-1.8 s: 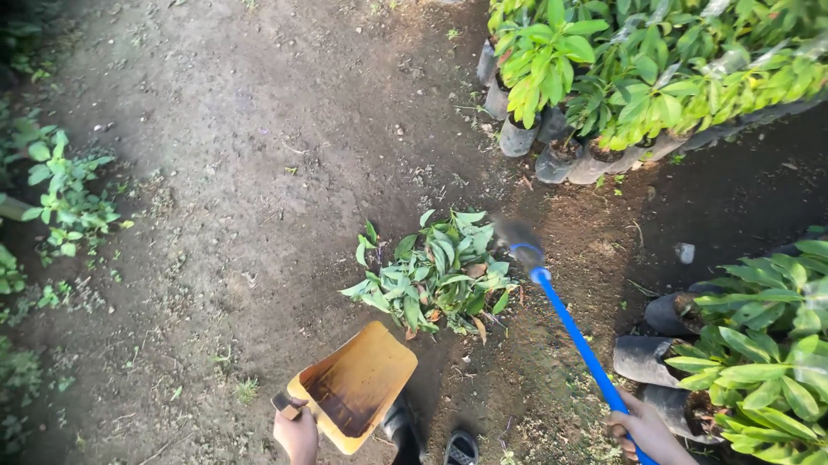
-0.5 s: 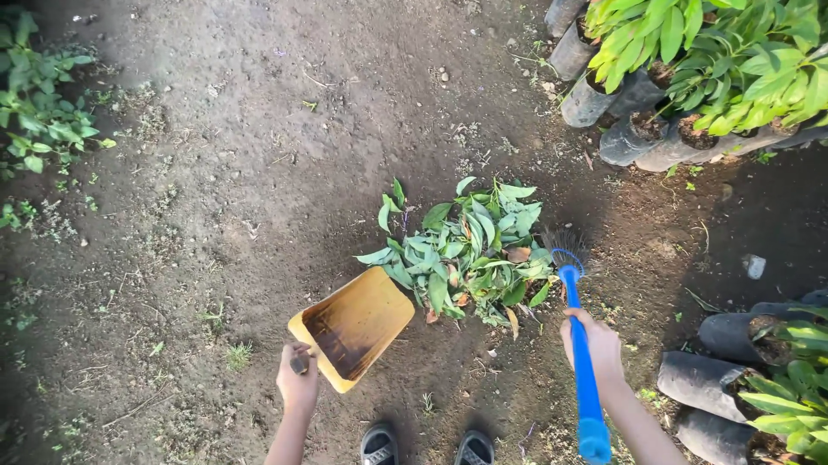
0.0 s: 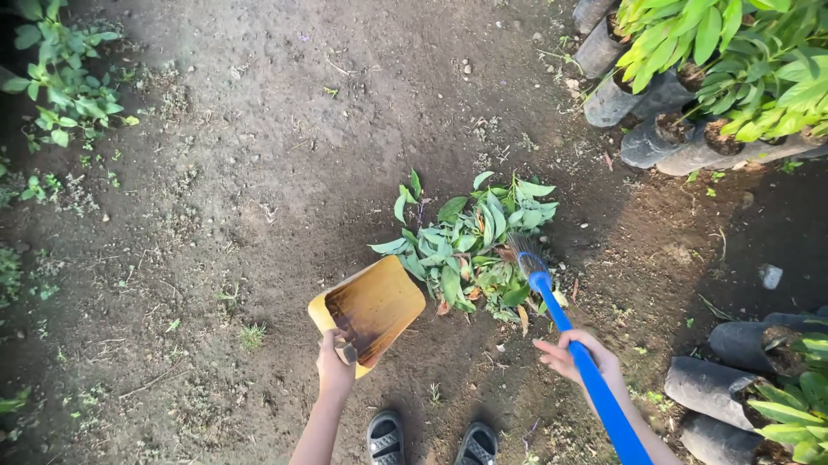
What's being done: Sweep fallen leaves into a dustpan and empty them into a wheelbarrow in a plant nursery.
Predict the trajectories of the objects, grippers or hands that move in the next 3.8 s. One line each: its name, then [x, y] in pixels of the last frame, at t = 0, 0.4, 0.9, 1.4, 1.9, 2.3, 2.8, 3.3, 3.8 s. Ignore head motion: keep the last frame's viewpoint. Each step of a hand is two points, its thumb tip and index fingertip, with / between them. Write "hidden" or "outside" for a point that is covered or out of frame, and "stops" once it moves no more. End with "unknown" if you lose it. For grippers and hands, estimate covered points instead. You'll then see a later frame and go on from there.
stick broom with blue handle: [542, 285] [547, 321] [492, 340] [483, 325] [383, 274] [476, 265] [450, 340] [460, 301] [425, 261]
yellow dustpan with wooden handle: [366, 314] [358, 321] [359, 312] [355, 321] [359, 335] [356, 333] [347, 313] [340, 323] [335, 324]
pile of green fallen leaves: [474, 245] [474, 245] [462, 245] [437, 260] [441, 260] [442, 268] [438, 269] [411, 290] [409, 281]
left hand: [348, 353]/[342, 337] [341, 355]/[333, 339] [346, 352]/[339, 338] [343, 359]/[335, 348] [348, 386]/[339, 377] [341, 379]/[332, 370] [331, 349]/[326, 339] [326, 355]/[320, 345] [325, 368]/[317, 357]
right hand: [564, 355]/[562, 348] [585, 418]/[600, 390] [563, 458]/[553, 424] [583, 457]/[576, 406] [464, 346]/[442, 317] [547, 340]/[527, 311] [534, 439]/[515, 398] [567, 437]/[543, 389] [480, 337]/[471, 306]

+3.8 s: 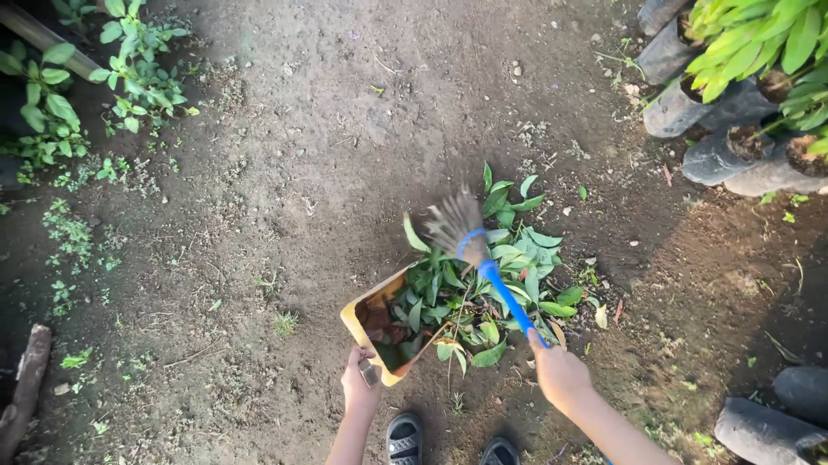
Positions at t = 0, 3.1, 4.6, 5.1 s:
stick broom with blue handle: [490, 271] hidden [554, 316] [641, 381]
yellow dustpan with wooden handle: [392, 324] [402, 323] [414, 307] [415, 316]
pile of green fallen leaves: [472, 291] hidden [497, 291] [503, 313]
left hand: [378, 368]/[372, 355] [374, 357]/[370, 348] [390, 350]/[387, 338] [393, 350]/[387, 342]

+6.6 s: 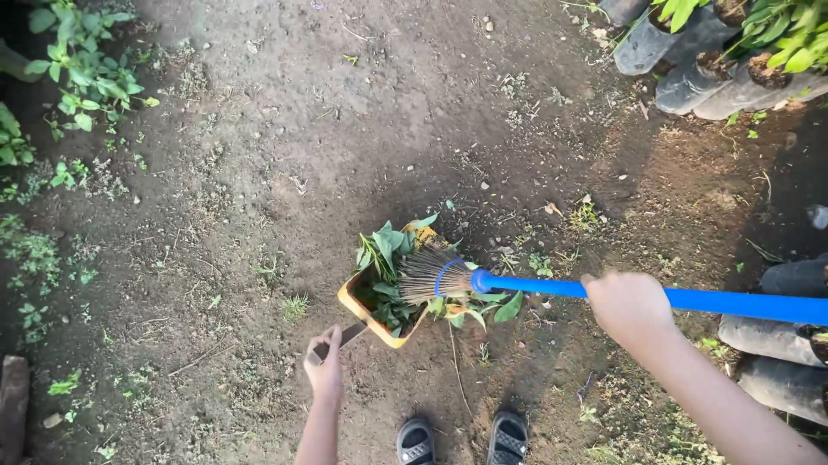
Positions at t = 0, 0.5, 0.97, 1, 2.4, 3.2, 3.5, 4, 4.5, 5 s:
stick broom with blue handle: [485, 282] [469, 276] [467, 175] [467, 169] outside outside outside outside outside outside
yellow dustpan with wooden handle: [392, 293] [367, 302] [341, 230] [341, 225] outside outside outside outside outside outside
pile of green fallen leaves: [393, 274] [362, 274] [338, 199] [339, 195] outside outside outside outside outside outside
left hand: [338, 331]/[333, 340] [338, 271]/[334, 270] [292, 157]/[285, 155] [292, 150]/[286, 149] outside outside outside outside outside outside
right hand: [597, 298]/[594, 288] [590, 280]/[596, 265] [619, 155]/[618, 136] [619, 142]/[619, 123] outside outside outside outside outside outside

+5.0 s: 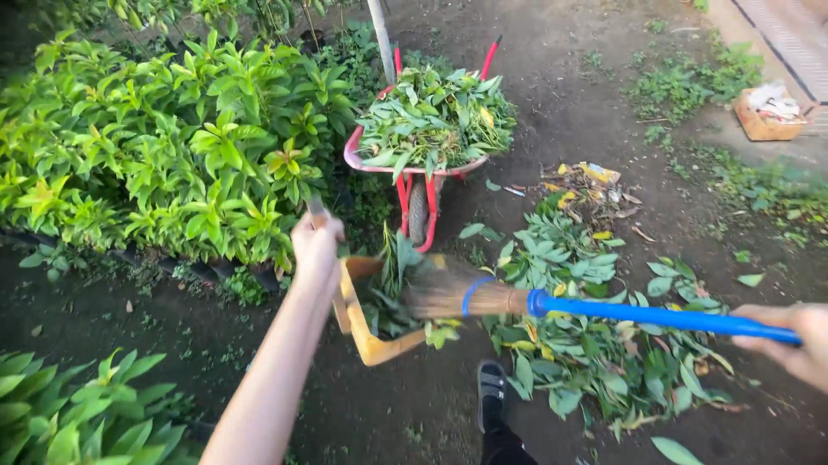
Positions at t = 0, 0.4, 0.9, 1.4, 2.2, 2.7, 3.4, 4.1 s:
stick broom with blue handle: [541, 304] [532, 158] [492, 108] [504, 86] [529, 80] [558, 84] [512, 98] [508, 117]
yellow dustpan with wooden handle: [386, 307] [382, 120] [402, 95] [412, 82] [419, 94] [396, 30] [351, 42] [346, 78]
pile of green fallen leaves: [392, 287] [391, 92] [408, 66] [417, 60] [429, 65] [453, 53] [417, 79] [415, 89]
left hand: [341, 230]/[331, 227] [324, 59]/[311, 53] [378, 52]/[375, 46] [379, 53]/[369, 36] [418, 36]/[409, 35] outside outside [336, 6]/[319, 7]
right hand: [730, 344]/[726, 320] [702, 198]/[704, 184] [583, 119]/[590, 110] [565, 76]/[571, 70] [562, 75]/[574, 68] [597, 86]/[608, 85] [555, 98]/[543, 85] [550, 128]/[549, 113]

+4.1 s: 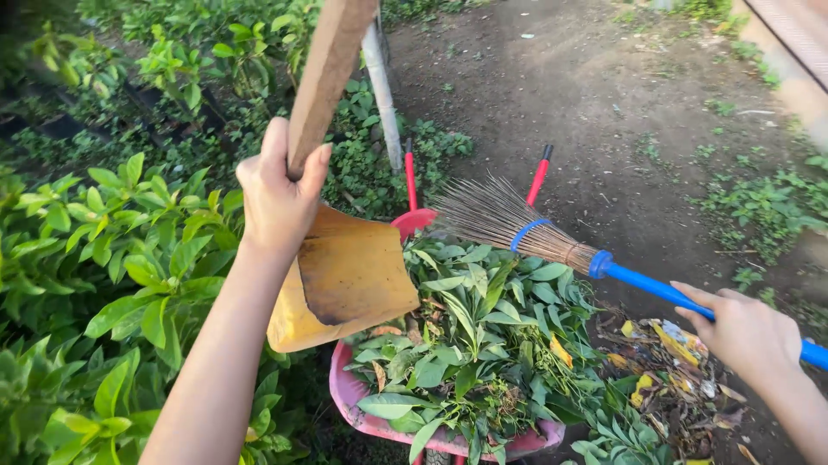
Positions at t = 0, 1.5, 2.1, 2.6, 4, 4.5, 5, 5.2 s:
stick broom with blue handle: [603, 266] outside outside outside outside hidden hidden hidden
yellow dustpan with wooden handle: [339, 278] outside outside outside hidden hidden hidden hidden
left hand: [326, 140]/[292, 138] outside outside outside unknown
right hand: [684, 313]/[680, 282] outside outside outside outside unknown

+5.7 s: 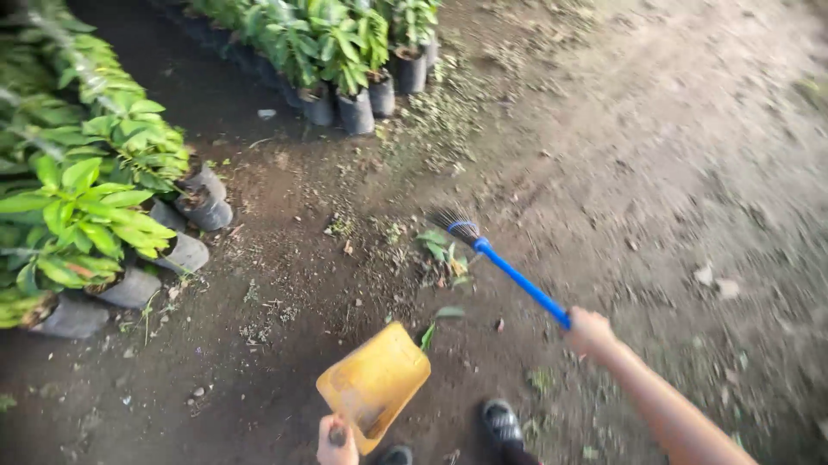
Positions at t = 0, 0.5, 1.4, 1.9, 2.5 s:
stick broom with blue handle: [484, 247] [488, 289] [477, 303] [443, 326] [385, 367]
yellow dustpan with wooden handle: [373, 384] [410, 384] [393, 410] [379, 420] [390, 423]
small cluster of green and brown leaves: [444, 256] [431, 288] [427, 319] [419, 351] [407, 401]
left hand: [346, 418]/[339, 416] [384, 430]/[378, 434] [403, 451]/[395, 450] [386, 451]/[379, 454] outside
right hand: [563, 337]/[568, 327] [606, 362]/[587, 336] [627, 373]/[602, 348] unknown

